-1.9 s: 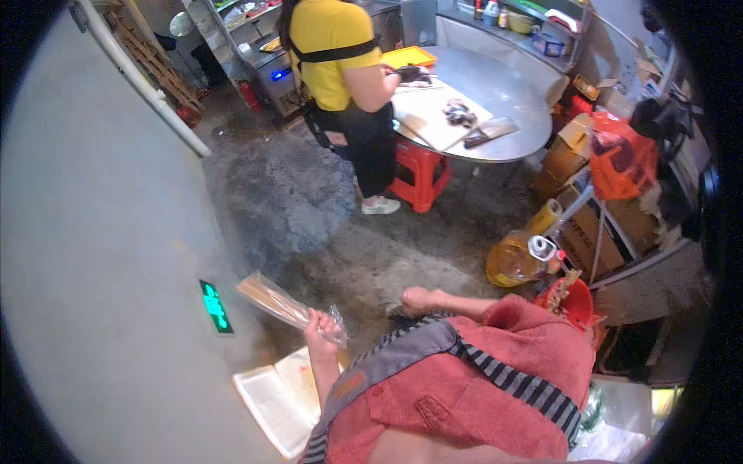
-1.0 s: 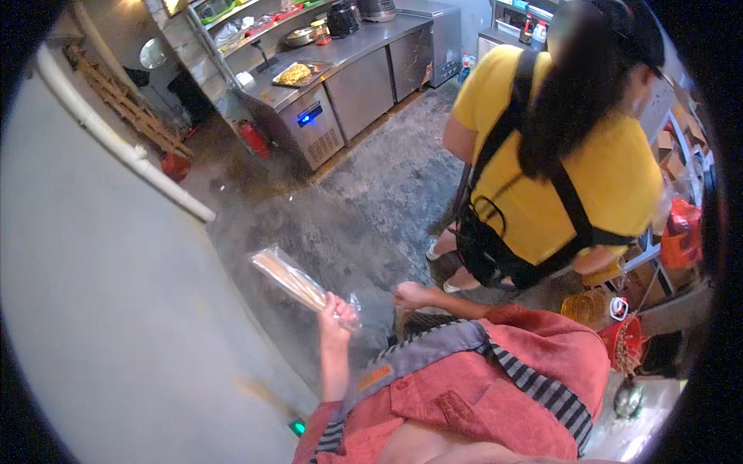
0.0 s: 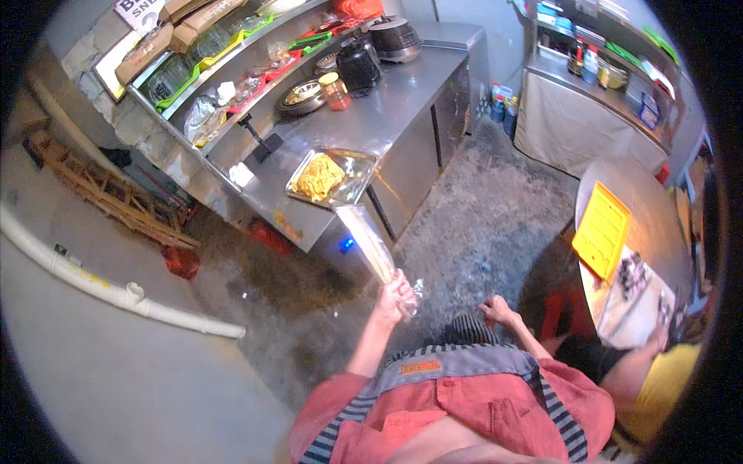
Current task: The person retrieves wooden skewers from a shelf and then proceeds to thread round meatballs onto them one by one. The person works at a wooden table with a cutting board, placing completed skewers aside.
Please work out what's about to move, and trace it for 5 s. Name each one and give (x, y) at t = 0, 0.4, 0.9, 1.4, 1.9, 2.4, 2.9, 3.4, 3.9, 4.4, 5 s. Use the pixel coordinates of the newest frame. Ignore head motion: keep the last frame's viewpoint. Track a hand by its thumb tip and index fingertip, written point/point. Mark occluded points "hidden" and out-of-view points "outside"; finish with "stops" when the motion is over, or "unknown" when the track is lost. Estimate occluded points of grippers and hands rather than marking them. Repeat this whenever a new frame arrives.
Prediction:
clear bag of pale wooden skewers: (374, 253) (368, 182) (331, 151) (312, 176) (321, 180) (322, 183) (314, 175) (312, 176) (311, 175) (311, 179) (317, 174)
clear bag of darker wooden skewers: hidden hidden hidden hidden hidden hidden hidden hidden hidden (239, 85) (249, 72)
left hand: (398, 270)/(399, 283) (393, 194)/(397, 205) (355, 154)/(361, 162) (335, 168)/(345, 169) (342, 164)/(352, 164) (339, 167)/(352, 166) (335, 160)/(346, 162) stops
right hand: (480, 306)/(485, 313) (456, 208)/(462, 216) (382, 125)/(390, 130) (285, 88)/(292, 89) (229, 98)/(226, 100) (227, 109)/(225, 110) (232, 114)/(225, 116) (229, 97)/(221, 101) (248, 73)/(244, 77) (245, 90)/(244, 88) (255, 73)/(255, 74)

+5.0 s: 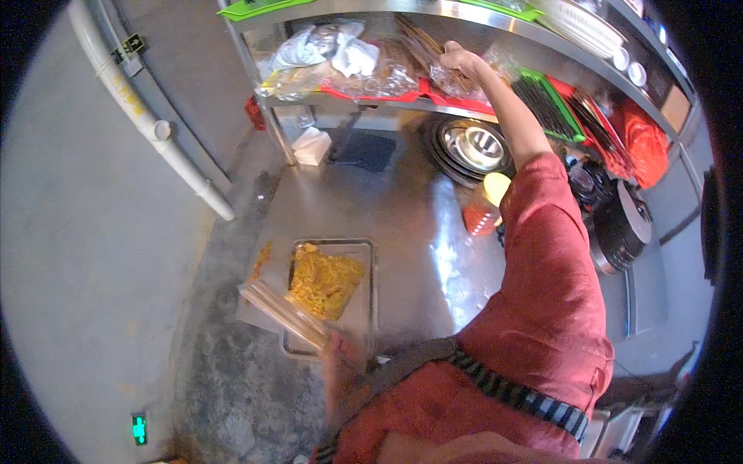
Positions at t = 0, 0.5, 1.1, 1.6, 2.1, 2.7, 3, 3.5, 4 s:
clear bag of pale wooden skewers: (290, 318) (388, 261) (439, 294) (399, 265) (420, 231) (429, 179) (429, 159) (436, 62) hidden
clear bag of darker wooden skewers: (434, 53) (444, 270) (431, 292) (455, 294) (447, 296) (452, 300) (452, 294) (458, 290) (458, 288)
left hand: (334, 331)/(341, 346) (424, 301)/(424, 308) (451, 327)/(447, 330) (419, 306)/(414, 316) (432, 273)/(426, 287) (442, 227)/(437, 216) (441, 202)/(434, 189) (453, 74)/(440, 74) (428, 107)/(415, 84)
right hand: (437, 66)/(442, 64) (475, 308)/(463, 301) (456, 334)/(447, 336) (476, 333)/(473, 325) (465, 342)/(464, 332) (468, 350)/(469, 336) (467, 342)/(469, 332) (471, 339)/(473, 328) (473, 339)/(473, 327)

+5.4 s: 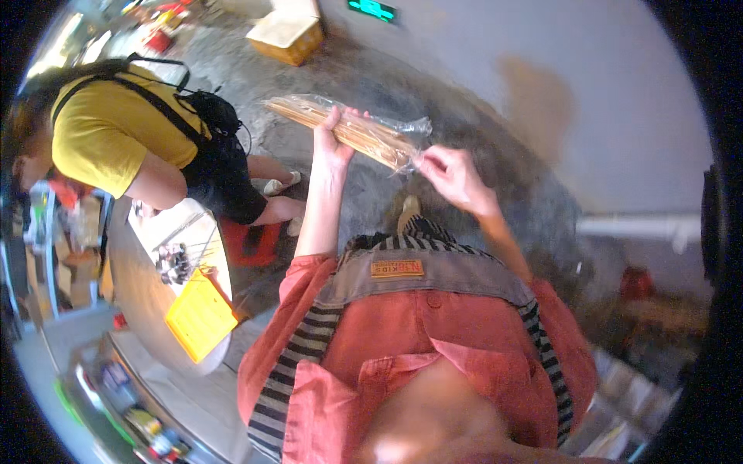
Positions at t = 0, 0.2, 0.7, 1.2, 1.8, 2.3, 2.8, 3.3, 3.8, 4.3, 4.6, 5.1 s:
clear bag of darker wooden skewers: (346, 132) (319, 106) (269, 37) (202, 34) (154, 46) (132, 54) (124, 56) (120, 54) (113, 61) (99, 76) (91, 86) (91, 76)
single wooden skewer: hidden hidden hidden hidden (155, 14) (132, 21) outside (140, 23) (110, 53) (95, 75) (89, 85) (91, 73)
left hand: (335, 108)/(343, 109) (302, 84)/(311, 84) (256, 27)/(264, 26) (189, 32)/(194, 29) (147, 46)/(149, 45) (126, 55)/(129, 54) (121, 55)/(123, 54) (120, 51)/(120, 52) (112, 59)/(112, 59) (96, 77)/(99, 74) (90, 86)/(93, 83) (85, 87)/(87, 86)
right hand: (420, 164)/(423, 165) (394, 107)/(397, 109) (308, 4)/(311, 3) outside (161, 9)/(163, 8) (140, 15)/(140, 13) outside (138, 20)/(138, 21) (112, 51)/(115, 51) (98, 71)/(100, 74) (92, 81)/(93, 83) (91, 76)/(92, 77)

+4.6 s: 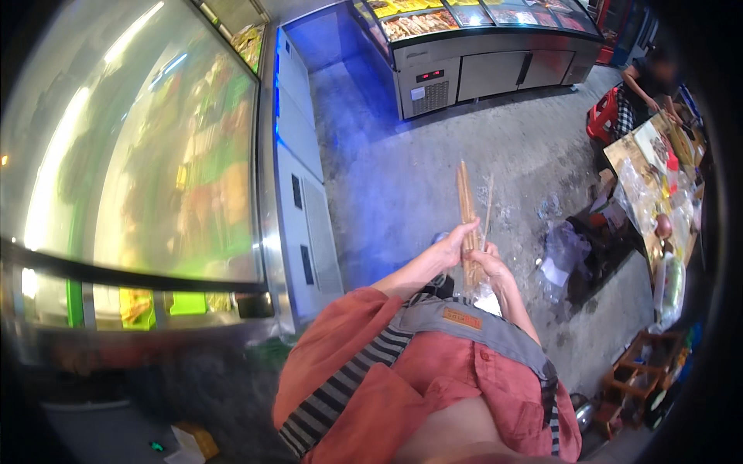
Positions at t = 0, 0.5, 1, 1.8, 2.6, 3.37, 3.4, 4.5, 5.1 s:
clear bag of darker wooden skewers: (469, 226) (591, 187) (630, 174) (637, 189) stops
single wooden skewer: (488, 215) (607, 192) hidden hidden hidden (661, 122) (661, 122) hidden (661, 135)
gray-brown meatball: hidden hidden hidden hidden (648, 158) (667, 123) (667, 122) hidden hidden
gray-brown meatball: hidden hidden hidden (656, 153) (656, 153) (656, 153) (656, 153) (655, 161) (670, 136)
left hand: (476, 219)/(483, 235) (550, 156)/(553, 164) (558, 100)/(560, 107) (630, 134)/(632, 135) (645, 156)/(647, 161) (667, 119)/(668, 128) (667, 119)/(668, 127) (651, 165)/(653, 170) (669, 138)/(668, 147)
right hand: (468, 255)/(467, 247) (585, 194)/(581, 196) (623, 168)/(625, 170) (625, 149)/(625, 153) (646, 136)/(647, 139) (652, 118)/(660, 119) (652, 118)/(660, 119) (646, 134)/(648, 140) (652, 125)/(656, 131)

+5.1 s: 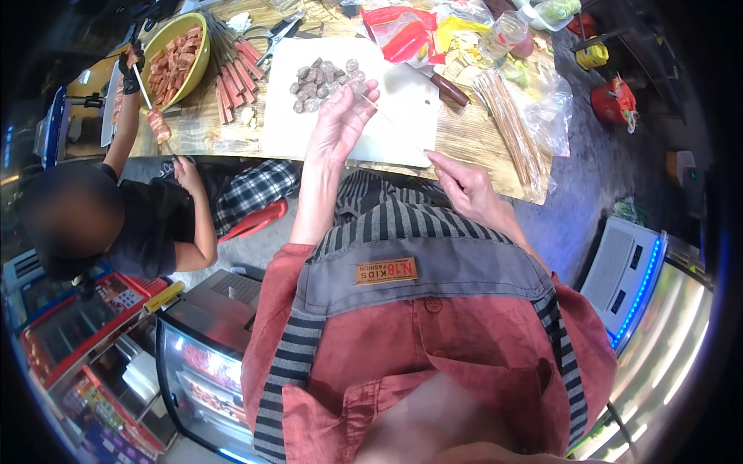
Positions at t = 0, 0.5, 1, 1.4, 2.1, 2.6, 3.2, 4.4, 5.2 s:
single wooden skewer: (397, 126) (395, 126) (389, 135) (390, 144) (398, 150) (423, 127) (400, 145) (385, 143) (366, 134)
gray-brown meatball: (356, 88) (355, 88) (352, 97) (350, 104) (380, 125) (435, 144) (417, 161) (407, 160) (395, 158)
gray-brown meatball: hidden hidden hidden hidden hidden (355, 101) (349, 117) (330, 105) (324, 104)
left hand: (346, 89)/(362, 80) (342, 90)/(360, 78) (331, 82)/(367, 77) (341, 87)/(357, 93) (373, 108)/(392, 115) (369, 115)/(364, 108) (354, 117)/(349, 105) (325, 111)/(340, 98) (318, 87)/(334, 93)
right hand: (443, 174)/(431, 153) (440, 177)/(428, 154) (430, 189)/(420, 156) (430, 193)/(418, 163) (429, 190)/(420, 164) (446, 164)/(441, 163) (431, 177)/(432, 181) (428, 178)/(420, 171) (418, 178)/(405, 165)

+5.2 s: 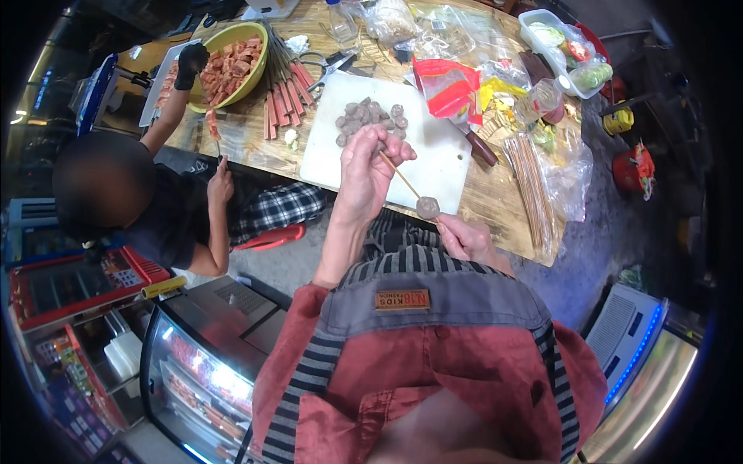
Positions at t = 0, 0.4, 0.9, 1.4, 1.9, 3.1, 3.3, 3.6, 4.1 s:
single wooden skewer: (404, 181) (410, 189) (420, 169) (447, 175) (403, 172) (396, 181) (395, 183) (395, 187) (397, 191)
gray-brown meatball: (427, 208) (428, 215) (439, 200) (461, 197) (427, 201) (422, 207) (421, 210) (420, 214) (422, 219)
gray-brown meatball: (375, 147) (385, 159) (426, 180) (451, 181) (412, 187) (405, 194) (405, 198) (404, 201) (405, 204)
gray-brown meatball: hidden (340, 144) (340, 144) (342, 138) (352, 135) (355, 145) (358, 151) (360, 158) (373, 172)
left hand: (372, 130)/(385, 139) (385, 140)/(397, 146) (435, 171)/(443, 180) (344, 145)/(340, 131) (339, 139)/(355, 130) (339, 139)/(368, 132) (342, 145)/(370, 138) (347, 153)/(373, 145) (357, 166)/(386, 157)
right hand: (443, 228)/(433, 215) (443, 231)/(435, 219) (448, 222)/(443, 212) (471, 217)/(468, 215) (440, 220)/(436, 215) (436, 225)/(431, 219) (436, 226)/(430, 221) (433, 230)/(428, 223) (435, 235)/(428, 225)

